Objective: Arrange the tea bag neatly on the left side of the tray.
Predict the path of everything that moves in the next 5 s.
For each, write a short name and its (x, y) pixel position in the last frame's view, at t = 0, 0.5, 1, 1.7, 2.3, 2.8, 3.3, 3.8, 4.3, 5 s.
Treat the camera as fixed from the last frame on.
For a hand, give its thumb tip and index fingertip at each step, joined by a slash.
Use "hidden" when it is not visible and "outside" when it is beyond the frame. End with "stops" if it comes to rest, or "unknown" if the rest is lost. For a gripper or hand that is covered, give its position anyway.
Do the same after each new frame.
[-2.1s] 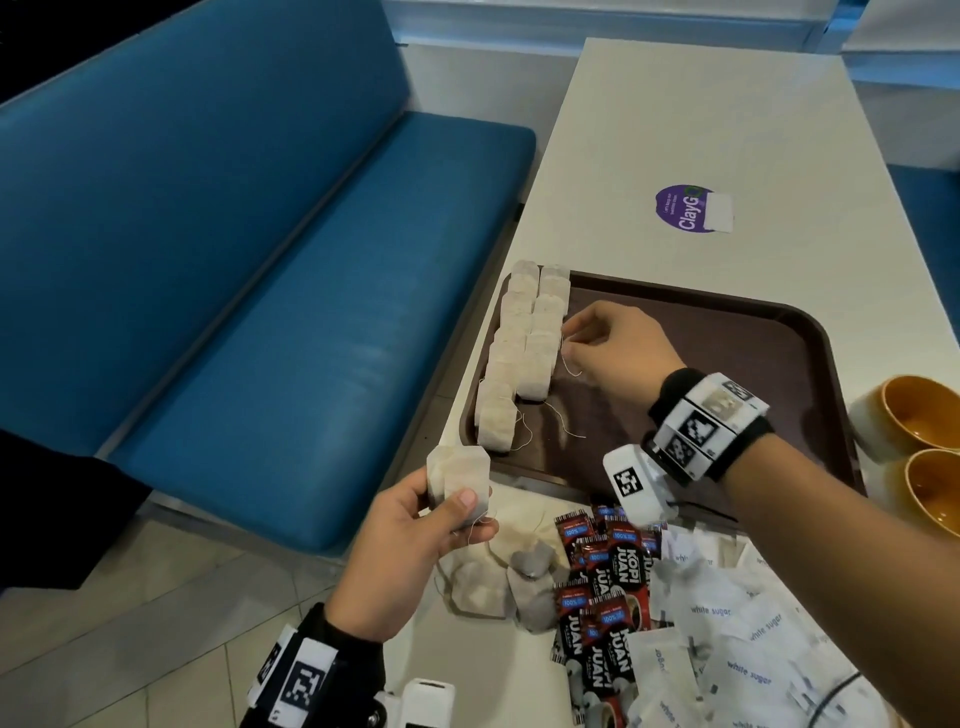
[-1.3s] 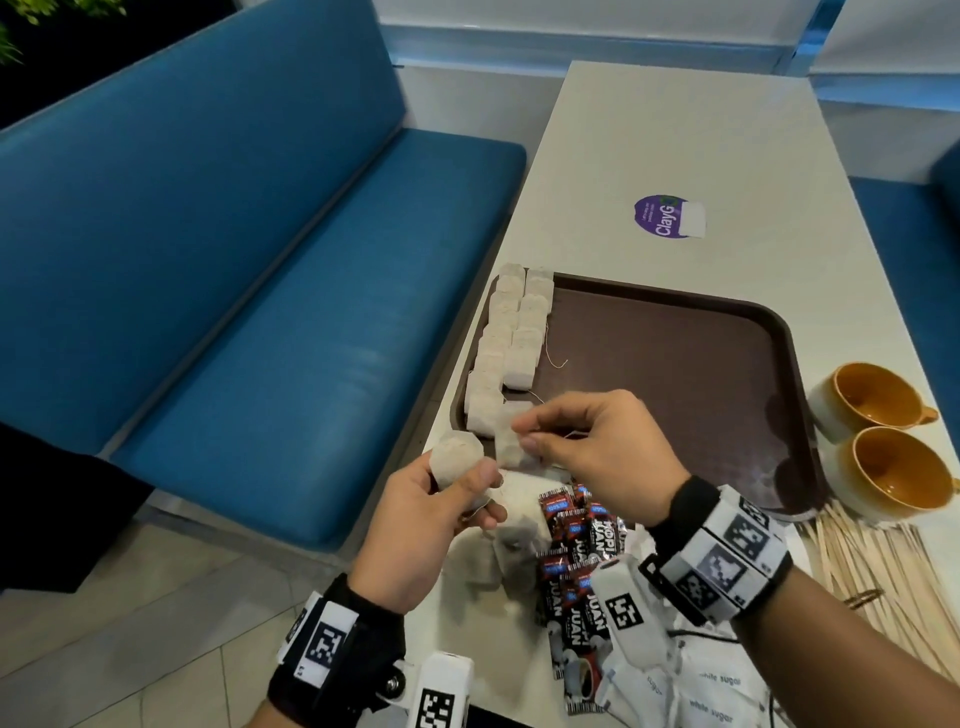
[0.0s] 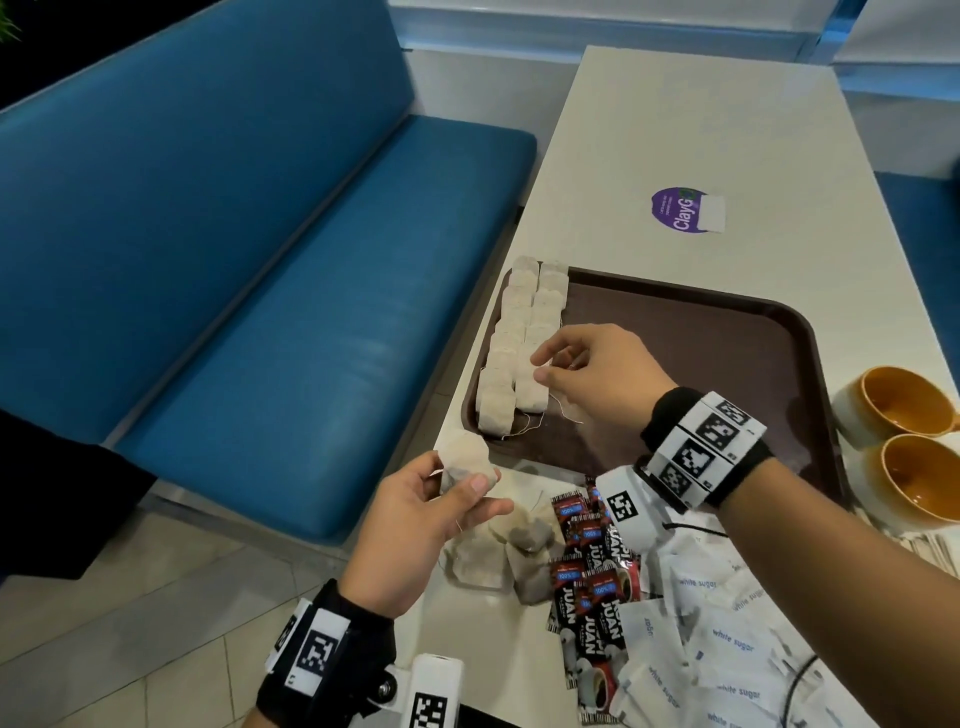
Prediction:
white tea bag: hidden (507, 459) (535, 413) (531, 416) (531, 413) (531, 413) hidden hidden hidden hidden
white tea bag: hidden hidden hidden hidden (500, 453) (555, 409) (529, 427) stops
white tea bag: (465, 461) (487, 481) (458, 467) (463, 469) (490, 461) (449, 419) (498, 419) stops
left hand: (479, 478)/(481, 463) (520, 495)/(518, 483) (464, 495)/(482, 478) (464, 490)/(469, 465) (515, 489)/(504, 463) (449, 431)/(456, 427) (497, 420)/(483, 412) (498, 426)/(506, 410) (504, 448)/(506, 423) (485, 454)/(492, 432)
right hand: (537, 368)/(534, 367) (531, 472)/(529, 466) (547, 413)/(539, 407) (533, 412)/(534, 396) (507, 466)/(523, 420) (562, 395)/(562, 397) (535, 414)/(534, 413) (537, 420)/(542, 406) (532, 433)/(523, 422) (533, 436)/(535, 421)

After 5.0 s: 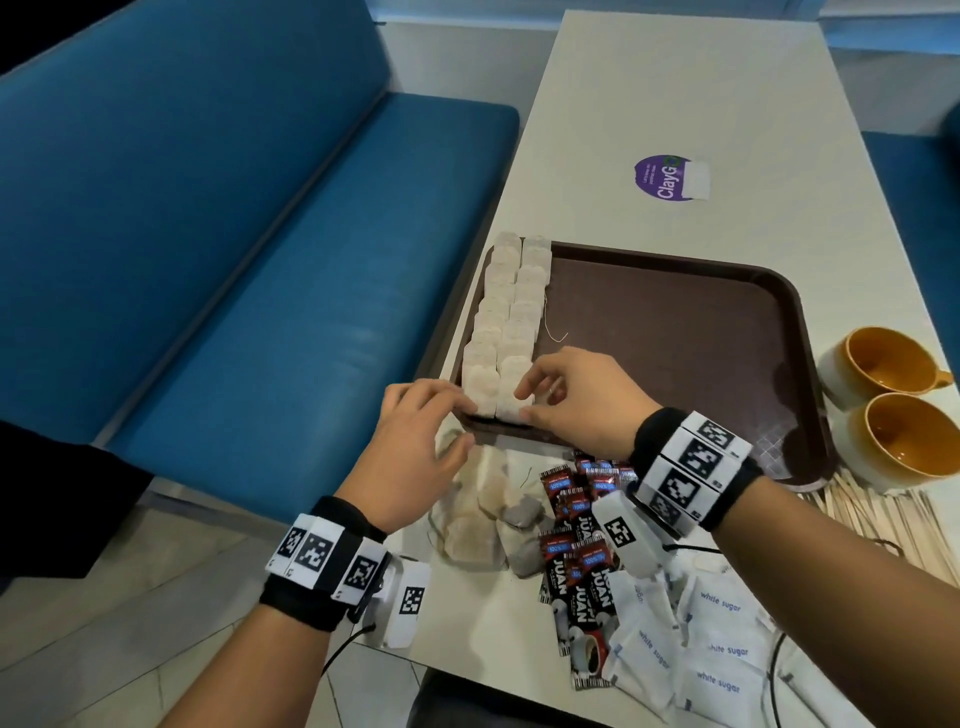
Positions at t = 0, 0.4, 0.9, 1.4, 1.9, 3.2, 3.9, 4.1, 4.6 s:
white tea bag: (471, 540) (471, 540) (468, 546) (447, 532) (471, 570) (451, 533) (487, 537) (503, 530) (505, 528)
white tea bag: hidden hidden (497, 503) (514, 466) (518, 545) (518, 538) (526, 496) (526, 502) (515, 520)
left hand: (471, 433)/(477, 411) (450, 507)/(451, 488) (446, 502)/(445, 506) (435, 515)/(426, 517) (472, 556)/(465, 561) (464, 542)/(457, 527) (488, 532)/(487, 507) (511, 538)/(508, 533) (499, 520)/(506, 512)
right hand: (518, 412)/(519, 398) (502, 481)/(481, 462) (508, 479)/(499, 485) (531, 445)/(516, 437) (506, 516)/(508, 520) (527, 518)/(500, 507) (539, 489)/(523, 464) (534, 492)/(517, 467) (516, 500)/(504, 473)

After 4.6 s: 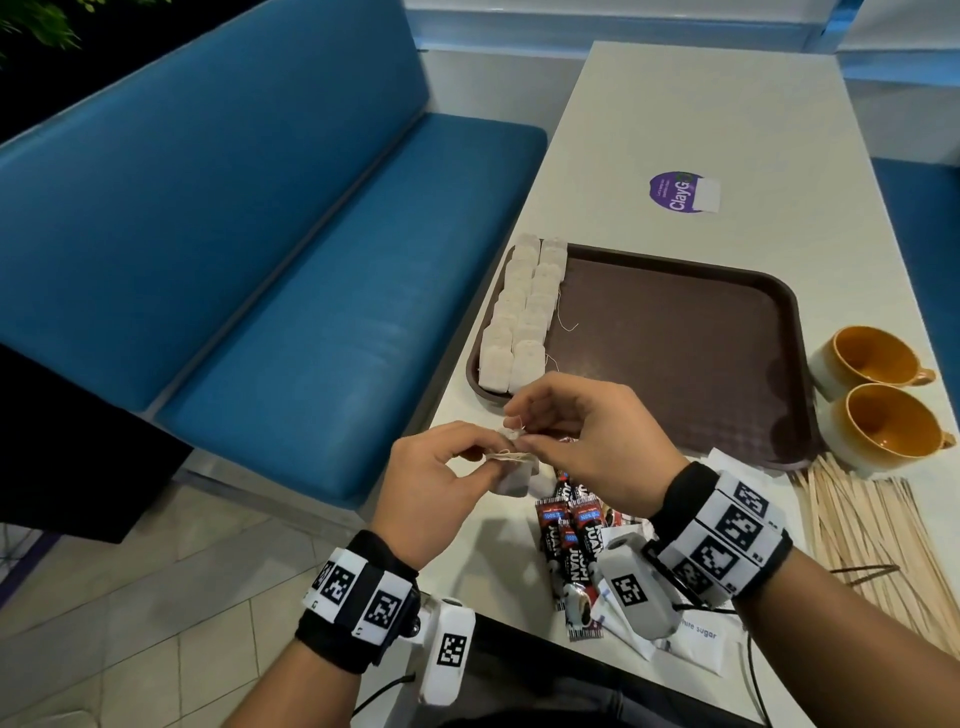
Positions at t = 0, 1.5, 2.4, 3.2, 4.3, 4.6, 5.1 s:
white tea bag: (510, 468) (472, 487) (499, 587) (507, 569) hidden hidden hidden
left hand: (505, 464)/(512, 454) (478, 494)/(472, 485) (502, 579)/(549, 573) (499, 555)/(547, 562) (608, 611)/(682, 649) (620, 614)/(675, 636) (608, 614)/(666, 639)
right hand: (520, 442)/(511, 416) (505, 447)/(512, 442) (642, 577)/(636, 554) (750, 497)/(733, 470) (800, 666)/(787, 645) (861, 628)/(887, 606) (842, 625)/(935, 540)

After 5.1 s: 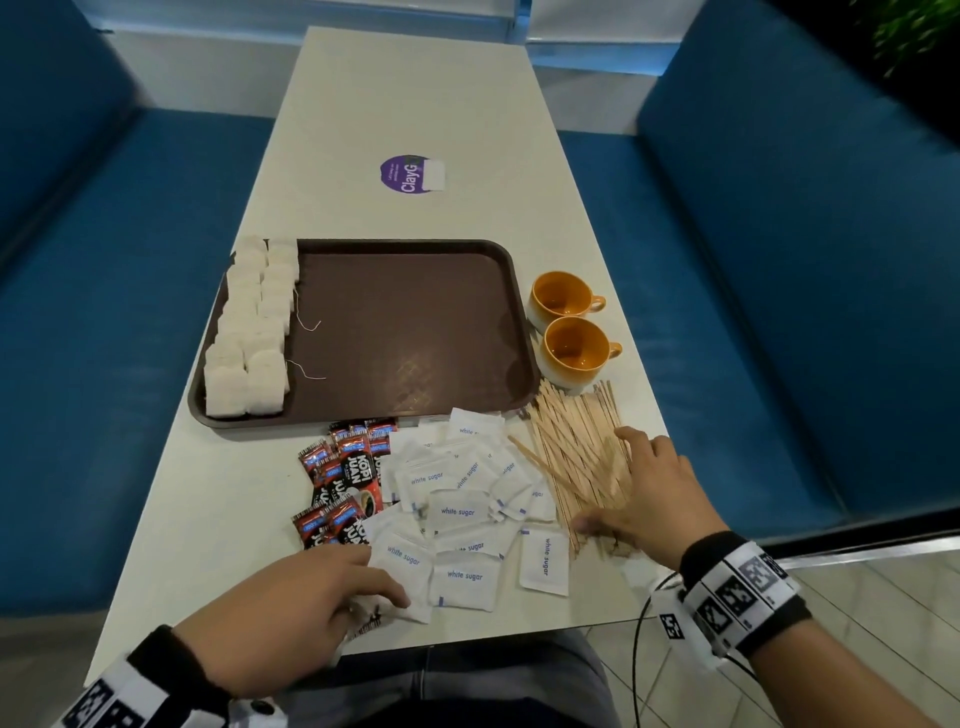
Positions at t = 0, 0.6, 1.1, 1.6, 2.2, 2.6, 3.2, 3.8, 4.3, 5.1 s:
white tea bag: hidden hidden hidden (292, 601) (250, 468) (238, 458) (199, 462) (151, 436) (158, 446) (166, 422)
white tea bag: hidden hidden hidden hidden (271, 473) (260, 467) (258, 438) (253, 384) (256, 386) (246, 386)
left hand: (365, 605)/(419, 604) (352, 602)/(411, 584) (308, 637)/(346, 653) (292, 598)/(335, 593) (256, 468)/(253, 440) (246, 456)/(279, 449) (239, 465)/(243, 433) (171, 439)/(180, 428) (177, 460)/(184, 436) (191, 442)/(198, 417)
right hand: (566, 522)/(619, 427) (613, 573)/(647, 447) (599, 563)/(615, 455) (570, 528)/(598, 429) (264, 497)/(299, 465) (277, 479)/(285, 455) (271, 461)/(282, 436) (257, 386)/(264, 383) (259, 404)/(280, 372) (204, 419)/(214, 397)

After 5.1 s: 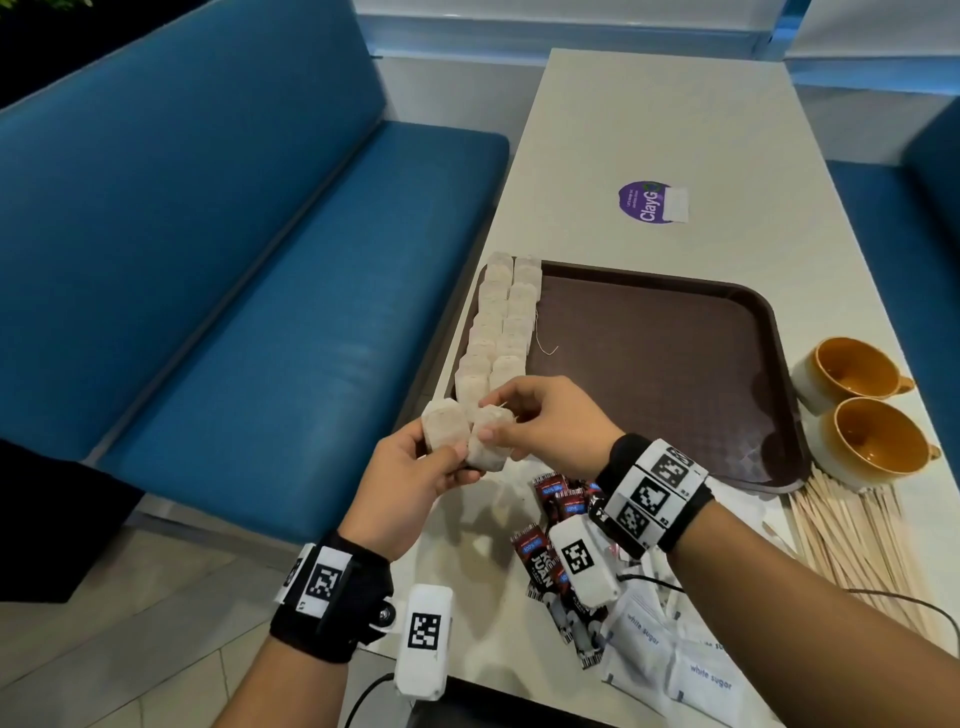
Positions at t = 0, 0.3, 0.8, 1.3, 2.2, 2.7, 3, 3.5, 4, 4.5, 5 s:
white tea bag: (444, 426) (431, 411) (427, 420) (427, 423) (436, 397) (472, 396) stops
white tea bag: (489, 437) (531, 399) (514, 413) (504, 415) (508, 419) hidden hidden hidden hidden hidden hidden
white tea bag: hidden hidden hidden hidden (507, 381) (511, 404) stops
left hand: (461, 449)/(469, 427) (448, 428)/(451, 418) (440, 438)/(444, 425) (436, 447)/(445, 428) (447, 413)/(458, 399) (480, 398)/(475, 394) (485, 403)/(463, 386) (478, 414)/(477, 408) (472, 408)/(474, 399) (477, 401)/(462, 361) (479, 393)/(459, 348)
right hand: (480, 433)/(485, 412) (526, 390)/(527, 386) (505, 401)/(510, 374) (494, 426)/(504, 417) (512, 397)/(526, 396) (527, 411)/(538, 408) (517, 419)/(527, 416) (505, 427)/(518, 414) (499, 424)/(512, 422) (517, 386)/(533, 374) (509, 384)/(524, 337)

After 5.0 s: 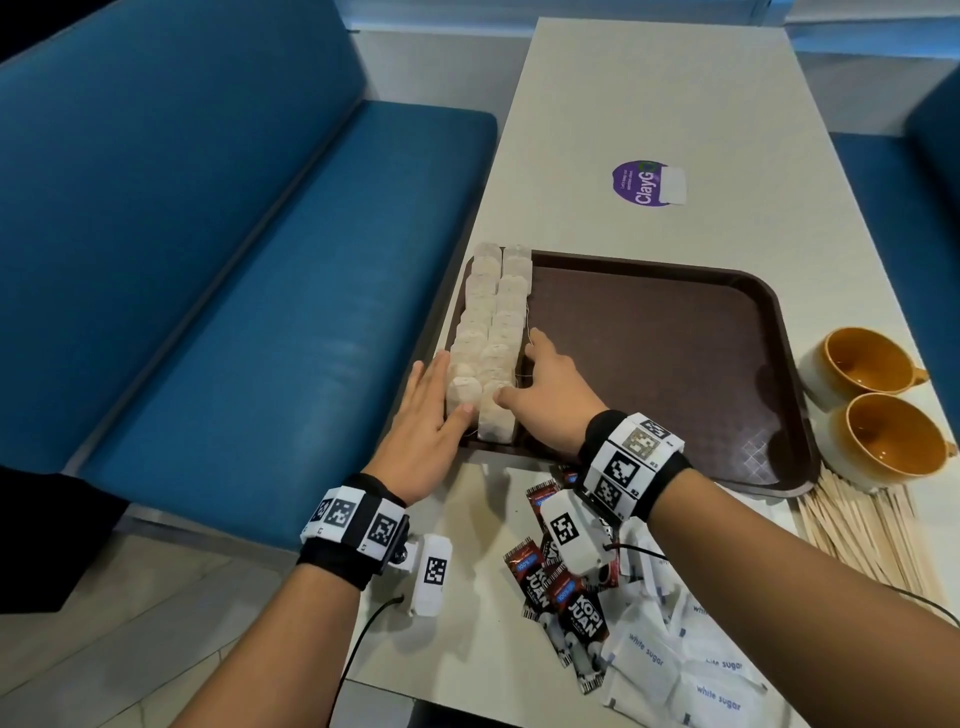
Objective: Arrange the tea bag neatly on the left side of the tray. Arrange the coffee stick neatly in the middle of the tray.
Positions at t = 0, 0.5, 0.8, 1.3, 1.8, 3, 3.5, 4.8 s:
left hand: (467, 399)/(445, 350) (449, 437)/(462, 377) (453, 450)/(474, 412) (471, 403)/(454, 348) (469, 397)/(449, 342) (494, 445)/(517, 432) (558, 653)/(610, 621) (526, 601)/(535, 502)
right hand: (499, 390)/(514, 336) (526, 419)/(521, 418) (519, 412)/(514, 416) (519, 337)/(545, 284) (514, 315)/(526, 271) (634, 324)/(608, 289) (663, 636)/(651, 603) (551, 670)/(584, 597)

